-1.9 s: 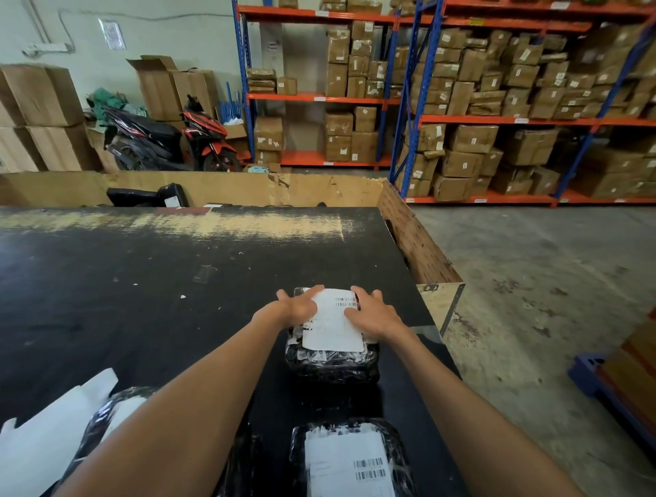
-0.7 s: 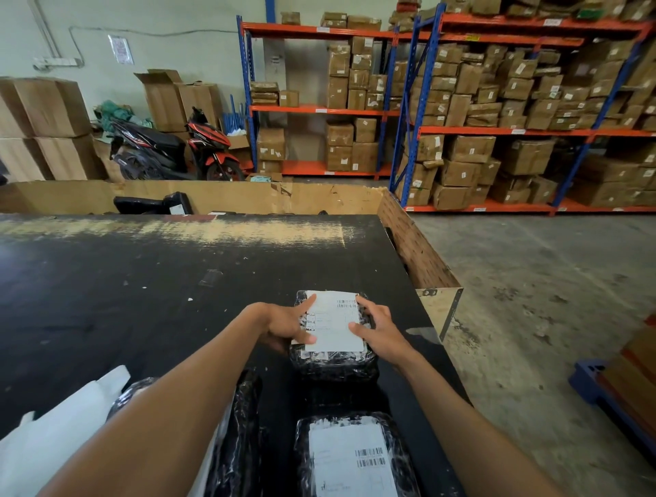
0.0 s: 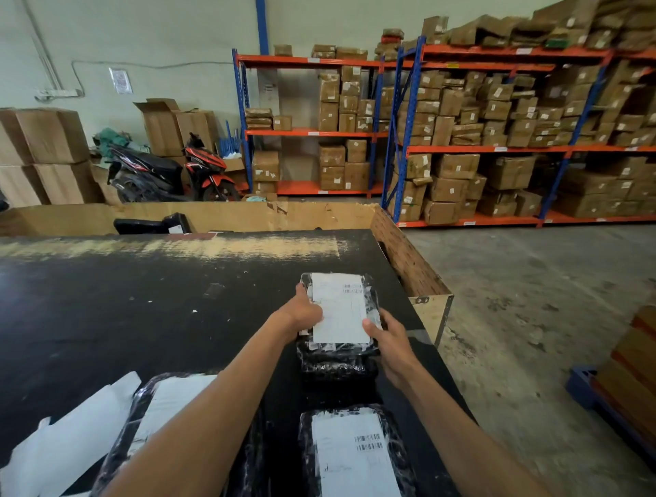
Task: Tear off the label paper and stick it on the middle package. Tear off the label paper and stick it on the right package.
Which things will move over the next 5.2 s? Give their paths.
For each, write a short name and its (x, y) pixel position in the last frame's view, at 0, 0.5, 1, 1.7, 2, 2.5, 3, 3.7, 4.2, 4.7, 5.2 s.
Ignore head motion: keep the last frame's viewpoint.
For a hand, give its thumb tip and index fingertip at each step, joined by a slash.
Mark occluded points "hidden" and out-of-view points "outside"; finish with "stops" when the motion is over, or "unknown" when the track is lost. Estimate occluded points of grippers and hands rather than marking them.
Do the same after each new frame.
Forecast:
black plastic-wrapped package with white label: (339, 313) (362, 370) (369, 466) (378, 466) stops
left hand: (319, 316)/(297, 286) (347, 372)/(311, 325) (354, 476)/(311, 416) outside outside outside outside outside unknown
right hand: (362, 324)/(362, 311) (397, 380)/(405, 373) (396, 487)/(408, 447) outside outside outside outside outside outside outside outside

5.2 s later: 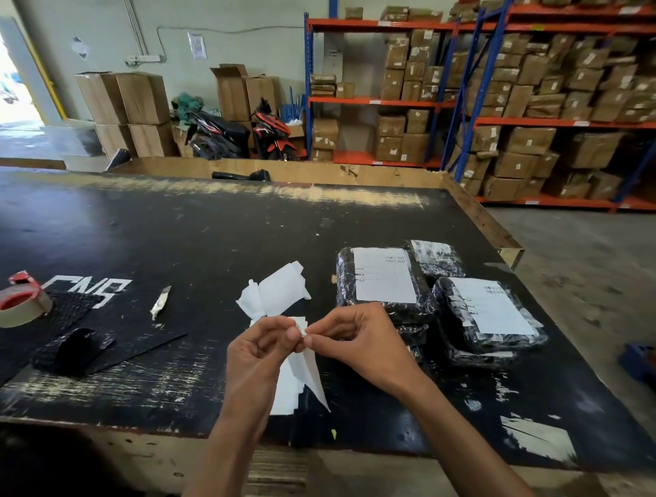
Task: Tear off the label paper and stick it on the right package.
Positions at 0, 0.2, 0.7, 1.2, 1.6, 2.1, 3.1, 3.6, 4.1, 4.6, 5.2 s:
white barcode shipping label: (309, 366) (309, 361) (319, 308) (349, 262) (368, 214) (354, 217) (436, 190) (462, 213) (441, 244) (438, 251) (438, 251)
white label backing paper: hidden hidden (278, 300) (274, 282) (266, 281) (267, 277) (266, 292) stops
left hand: (303, 332)/(299, 323) (307, 325)/(298, 315) (255, 313)/(264, 299) (245, 289)/(246, 274) (254, 288)/(251, 280) (271, 271)/(268, 265) (414, 193)/(415, 191) (440, 215)/(440, 214) (422, 252)/(420, 250) (419, 258)/(410, 240) (416, 258)/(423, 238)
right hand: (306, 338)/(307, 333) (309, 336)/(310, 335) (346, 300)/(344, 304) (385, 236)/(385, 242) (411, 204)/(409, 206) (393, 206)/(392, 209) (443, 239)/(442, 215) (479, 219)/(479, 222) (456, 250)/(458, 250) (453, 259)/(456, 256) (444, 261)/(449, 259)

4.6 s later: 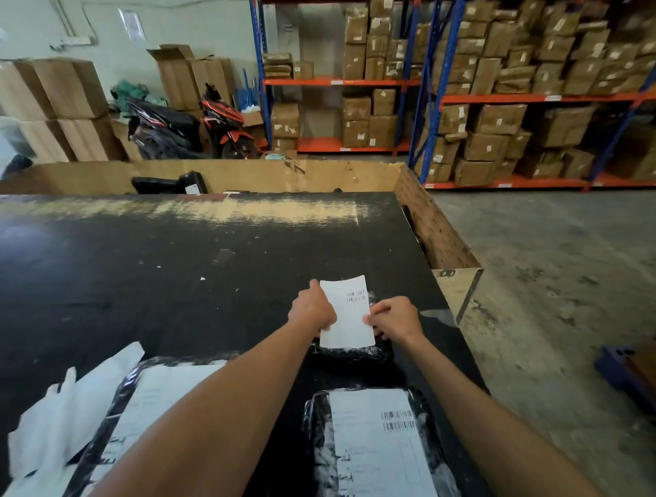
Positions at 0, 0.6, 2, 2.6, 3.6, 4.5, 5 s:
small black plastic-wrapped package: (351, 343) (351, 343) (351, 343) (351, 343) (351, 343) (368, 312) (389, 361)
white barcode shipping label: (345, 313) (346, 312) (347, 319) (347, 320) (347, 320) (365, 305) (386, 335)
left hand: (321, 323)/(314, 290) (317, 322)/(332, 287) (321, 360)/(326, 280) (317, 359)/(333, 279) (334, 336)/(322, 284) (344, 297)/(317, 271) (328, 320)/(319, 279)
right hand: (368, 323)/(369, 320) (351, 331)/(357, 328) (360, 323)/(360, 285) (366, 353)/(367, 301) (363, 324)/(362, 299) (397, 321)/(391, 317) (440, 363)/(416, 354)

